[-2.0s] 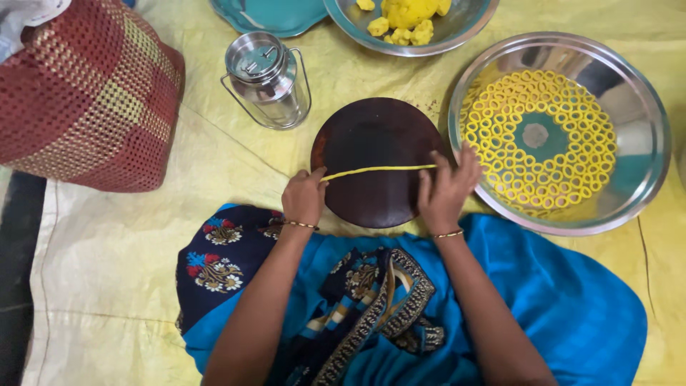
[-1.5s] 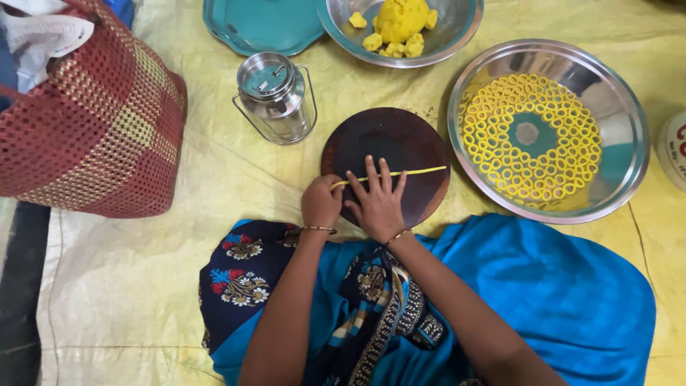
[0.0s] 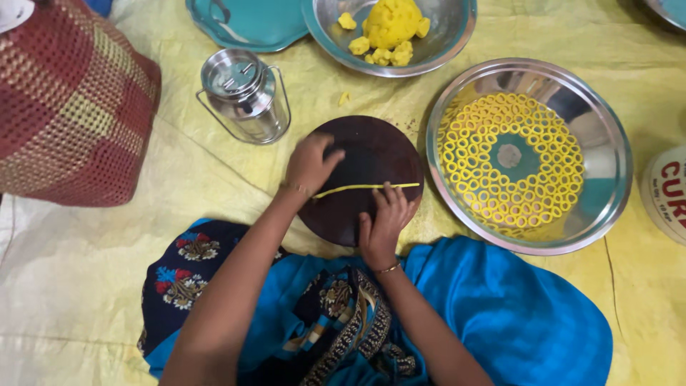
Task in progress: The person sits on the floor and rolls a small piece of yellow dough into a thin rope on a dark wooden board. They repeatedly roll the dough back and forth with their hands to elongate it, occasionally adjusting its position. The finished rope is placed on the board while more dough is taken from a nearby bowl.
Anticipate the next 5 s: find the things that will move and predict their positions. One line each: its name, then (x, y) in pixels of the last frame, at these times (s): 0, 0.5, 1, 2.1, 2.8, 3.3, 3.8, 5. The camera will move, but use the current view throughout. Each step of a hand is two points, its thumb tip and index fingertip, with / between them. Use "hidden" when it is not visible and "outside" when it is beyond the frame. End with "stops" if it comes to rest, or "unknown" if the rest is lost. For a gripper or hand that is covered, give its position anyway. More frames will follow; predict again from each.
thin yellow dough rope: (364, 187) (365, 187) (372, 181) (375, 191) (359, 192) (366, 178) (369, 161) (357, 163)
left hand: (341, 154)/(330, 139) (325, 193)/(320, 181) (345, 107)/(331, 98) (324, 205)/(322, 187) (304, 172)/(286, 152) (349, 172)/(322, 138) (350, 150)/(334, 115) (338, 181)/(305, 148)
right hand: (363, 213)/(376, 190) (365, 214)/(375, 194) (368, 205)/(379, 186) (378, 208)/(382, 195) (378, 223)/(382, 209) (376, 209)/(382, 194) (381, 205)/(387, 191) (383, 208)/(397, 191)

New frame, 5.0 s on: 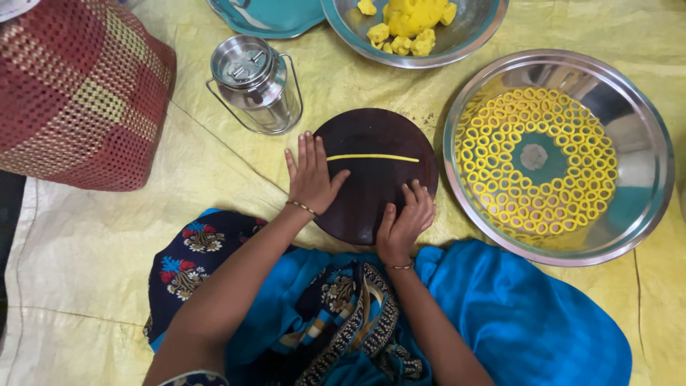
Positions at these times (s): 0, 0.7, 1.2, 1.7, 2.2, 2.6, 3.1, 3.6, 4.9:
thin yellow dough rope: (367, 155) (361, 184) (366, 164) (364, 180) (365, 178) (365, 167) (361, 182) (361, 159) (390, 169)
left hand: (348, 172)/(315, 138) (333, 182)/(303, 148) (345, 150)/(331, 114) (331, 167)/(311, 125) (338, 167)/(321, 131) (361, 156)/(346, 117) (383, 204)/(361, 155) (389, 152)/(369, 111) (450, 197)/(432, 150)
right hand: (390, 203)/(406, 186) (393, 203)/(409, 187) (394, 200)/(410, 183) (396, 201)/(411, 185) (394, 201)/(410, 185) (397, 201)/(411, 185) (411, 204)/(425, 190) (423, 204)/(436, 192) (488, 209)/(485, 209)

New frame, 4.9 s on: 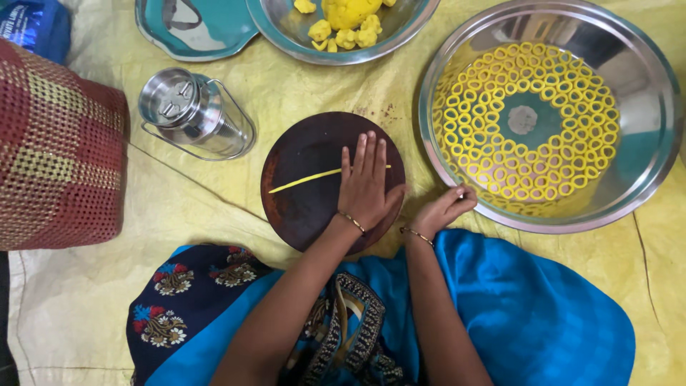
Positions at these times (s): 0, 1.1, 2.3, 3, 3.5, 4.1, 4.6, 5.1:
thin yellow dough rope: (330, 173) (333, 186) (337, 186) (335, 193) (336, 173) (336, 187) (336, 194) (334, 170)
left hand: (407, 187)/(379, 140) (394, 199)/(364, 158) (383, 201)/(353, 158) (379, 228)/(356, 180) (353, 173)/(322, 137) (352, 205)/(328, 156) (348, 210)/(319, 165) (343, 162)/(321, 119)

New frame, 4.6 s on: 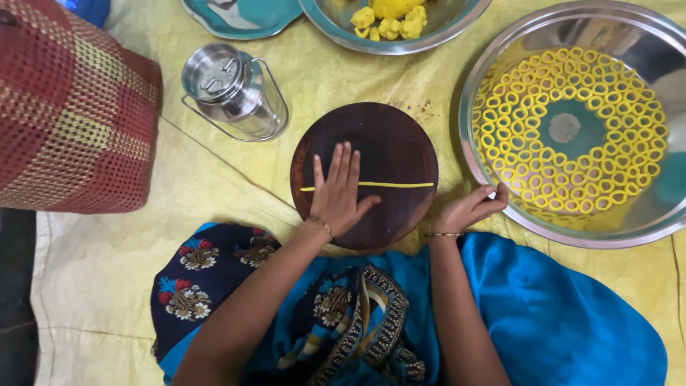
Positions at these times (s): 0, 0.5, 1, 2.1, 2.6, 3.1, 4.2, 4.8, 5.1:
thin yellow dough rope: (367, 183) (365, 159) (367, 186) (366, 164) stops
left hand: (378, 200)/(353, 152) (377, 151)/(359, 106) (357, 198)/(334, 155) (294, 145)/(294, 124) (299, 156)/(294, 143) (299, 152)/(295, 151) (289, 169)/(303, 155) (291, 165)/(302, 148) (293, 157)/(303, 141)

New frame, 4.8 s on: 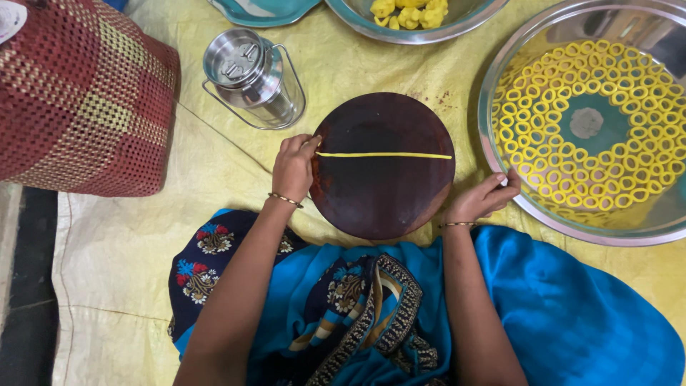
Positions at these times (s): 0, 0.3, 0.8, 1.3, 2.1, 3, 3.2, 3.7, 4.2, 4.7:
left hand: (307, 154)/(318, 137) (309, 146)/(320, 130) (311, 150)/(311, 144) (308, 151)/(321, 139) (304, 161)/(320, 150) (341, 190)/(317, 154) (342, 187)/(317, 152) (340, 186)/(313, 150) (340, 173)/(310, 140) (314, 165)/(298, 143)

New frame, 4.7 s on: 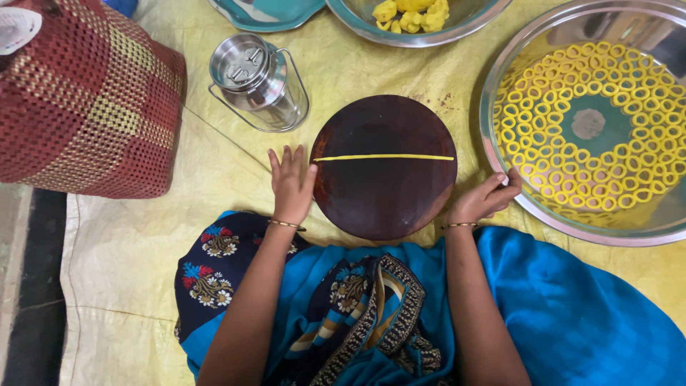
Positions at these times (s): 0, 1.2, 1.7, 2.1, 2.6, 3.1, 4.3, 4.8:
left hand: (316, 167)/(300, 146) (352, 174)/(325, 139) (363, 195)/(340, 158) (383, 177)/(357, 140) (387, 198)/(360, 158) (395, 149)/(373, 107) (332, 192)/(306, 176) (341, 187)/(310, 168)

